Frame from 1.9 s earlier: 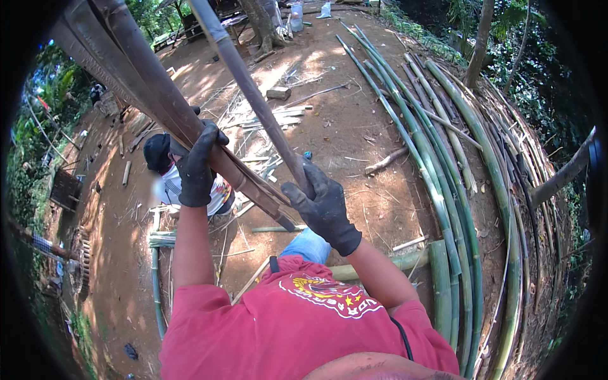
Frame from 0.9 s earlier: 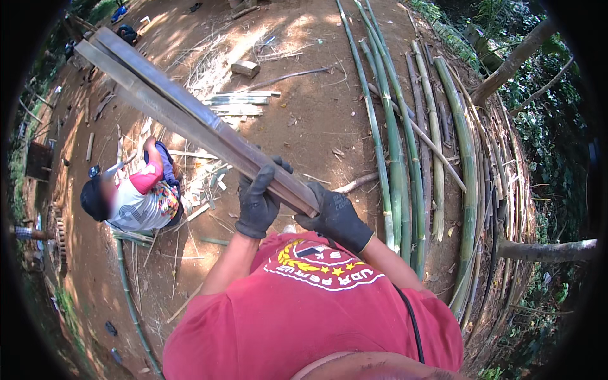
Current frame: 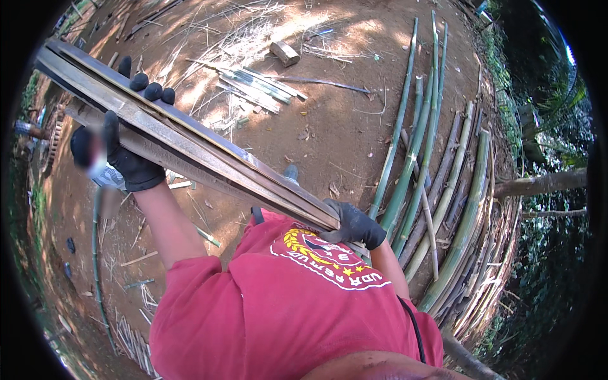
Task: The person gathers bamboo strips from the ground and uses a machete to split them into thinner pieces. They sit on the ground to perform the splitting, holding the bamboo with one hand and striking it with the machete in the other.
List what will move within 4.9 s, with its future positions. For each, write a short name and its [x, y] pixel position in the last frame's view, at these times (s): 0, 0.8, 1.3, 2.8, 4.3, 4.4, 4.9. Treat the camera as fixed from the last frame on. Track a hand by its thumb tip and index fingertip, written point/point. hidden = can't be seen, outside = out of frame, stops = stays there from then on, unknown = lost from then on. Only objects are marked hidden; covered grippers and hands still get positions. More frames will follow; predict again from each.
bundle of split bamboo strips: [185, 142] [238, 47] [277, 40] [365, 48] [365, 61] stops
left hand: [99, 123]/[125, 66] outside outside outside [313, 2]/[310, 4] [318, 8]/[315, 11] [333, 7]/[331, 10]
right hand: [322, 236]/[319, 213] [371, 91]/[370, 81] [396, 70]/[391, 62] [379, 26]/[381, 34] [350, 31]/[348, 34] [346, 31]/[344, 35] [332, 14]/[334, 15]

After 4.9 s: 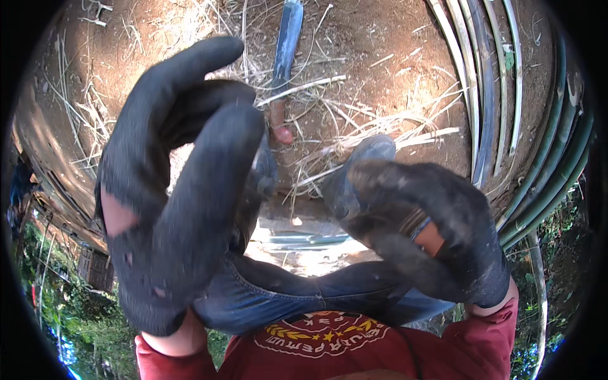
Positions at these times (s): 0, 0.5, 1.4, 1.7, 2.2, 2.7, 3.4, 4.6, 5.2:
dark-skinned bamboo strip: hidden hidden [488, 80] [486, 77] [535, 128] [508, 106] [534, 172] hidden hidden
left hand: [251, 105]/[234, 48] [330, 258]/[351, 227] [279, 250]/[281, 213] [259, 252]/[261, 219] [365, 275]/[405, 166] outside [358, 348]/[402, 318] [365, 280]/[354, 278] [365, 300]/[358, 287]
right hand: [378, 224]/[373, 172] [410, 101]/[411, 85] [477, 121]/[495, 122] [480, 116]/[492, 118] [558, 206]/[566, 154] unknown

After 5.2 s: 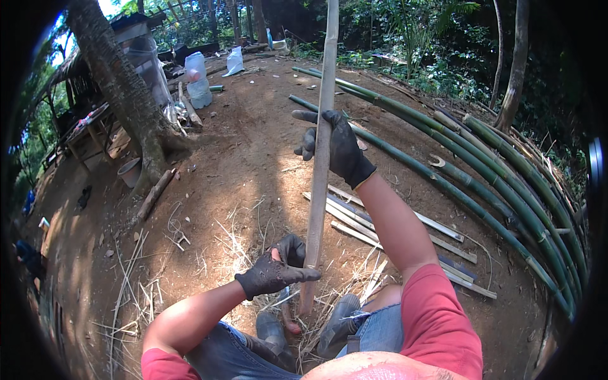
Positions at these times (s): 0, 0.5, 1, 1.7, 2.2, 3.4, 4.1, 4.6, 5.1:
dark-skinned bamboo strip: [322, 147] [290, 183] [237, 200] [163, 224] [161, 197] [169, 206] [180, 270] [174, 269] [182, 279]
machete with wooden handle: [286, 310] [286, 310] [286, 310] [287, 285] [282, 283] [326, 275] [250, 260] [251, 259] [235, 265]
left hand: [318, 275]/[302, 260] [262, 256]/[253, 236] unknown
right hand: [328, 113]/[296, 117] [332, 105]/[317, 110] unknown

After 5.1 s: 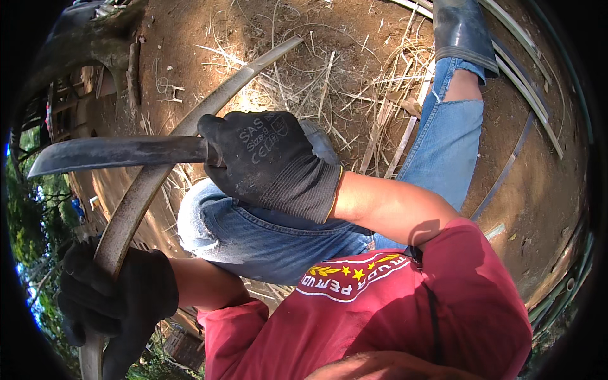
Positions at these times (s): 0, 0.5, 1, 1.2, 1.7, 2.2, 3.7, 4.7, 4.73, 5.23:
dark-skinned bamboo strip: [143, 190] [139, 202] [146, 192] [147, 178] [149, 176] [147, 170] [148, 141] [115, 119] [114, 121] [133, 136]
machete with wooden handle: [152, 151] [157, 177] [172, 154] [250, 78] [185, 136] [286, 64] [310, 66] [306, 61] [295, 61] [245, 59]
left hand: [111, 374]/[77, 311] outside/[75, 310] [124, 377]/[73, 294] [130, 374]/[84, 334] [122, 369]/[71, 297] [117, 379]/[59, 287] [85, 341]/[56, 281] unknown
right hand: [220, 155]/[228, 138] [235, 169]/[243, 154] [252, 144]/[261, 134] [279, 117]/[286, 110] [251, 138]/[257, 126] [299, 101]/[303, 93] [330, 89]/[337, 87] [320, 91]/[327, 82] [312, 91]/[318, 79] [277, 88]/[281, 78]

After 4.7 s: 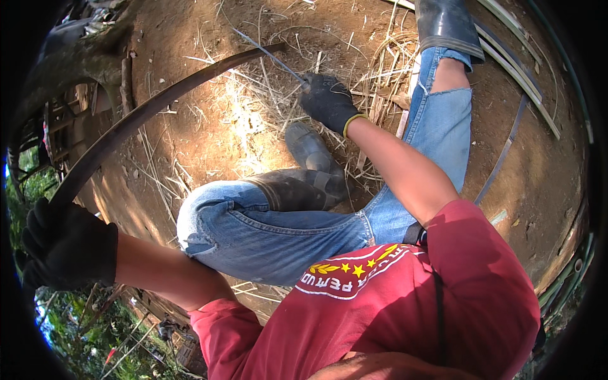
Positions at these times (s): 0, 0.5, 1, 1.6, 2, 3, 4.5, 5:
dark-skinned bamboo strip: [112, 138] [131, 150] [128, 154] [128, 153] [132, 161] [135, 162] [147, 157] [174, 160]
machete with wooden handle: [282, 66] [232, 69] [284, 56] [308, 60] [265, 70] [305, 63] [298, 53] [217, 80]
left hand: [28, 266]/[42, 252] [48, 303]/[66, 288] [48, 291]/[58, 277] [54, 295]/[58, 268] [62, 308]/[67, 273] [70, 326]/[62, 271] [89, 348]/[74, 307] [112, 363]/[120, 347]
right hand: [301, 93]/[306, 81] [265, 94]/[269, 84] [314, 74]/[320, 66] [323, 84]/[329, 86] [283, 103]/[287, 98] [319, 86]/[328, 71] [315, 75]/[322, 65] [263, 104]/[266, 88]

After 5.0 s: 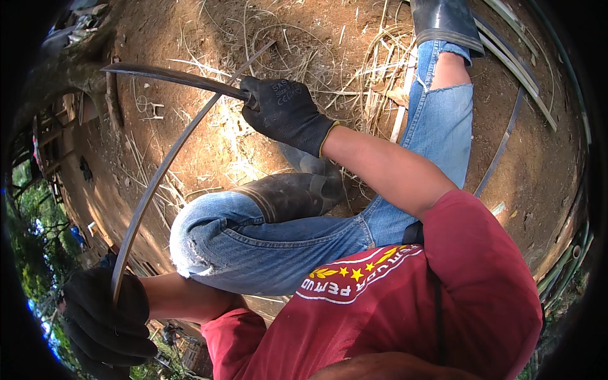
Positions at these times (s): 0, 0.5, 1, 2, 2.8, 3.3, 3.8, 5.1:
dark-skinned bamboo strip: [157, 179] [149, 184] [104, 201] [96, 217] [144, 139] [154, 127] [221, 34] outside
machete with wooden handle: [199, 83] [287, 58] [244, 42] [305, 7] outside outside outside outside
left hand: outside outside/[103, 357] [89, 359]/[48, 288] [80, 312]/[62, 281] [80, 252]/[70, 247] [84, 240]/[72, 229] [80, 334]/[58, 312] outside
right hand: [251, 106]/[253, 88] [299, 83]/[309, 77] [258, 73]/[266, 70] [293, 20]/[280, 21] outside outside outside outside

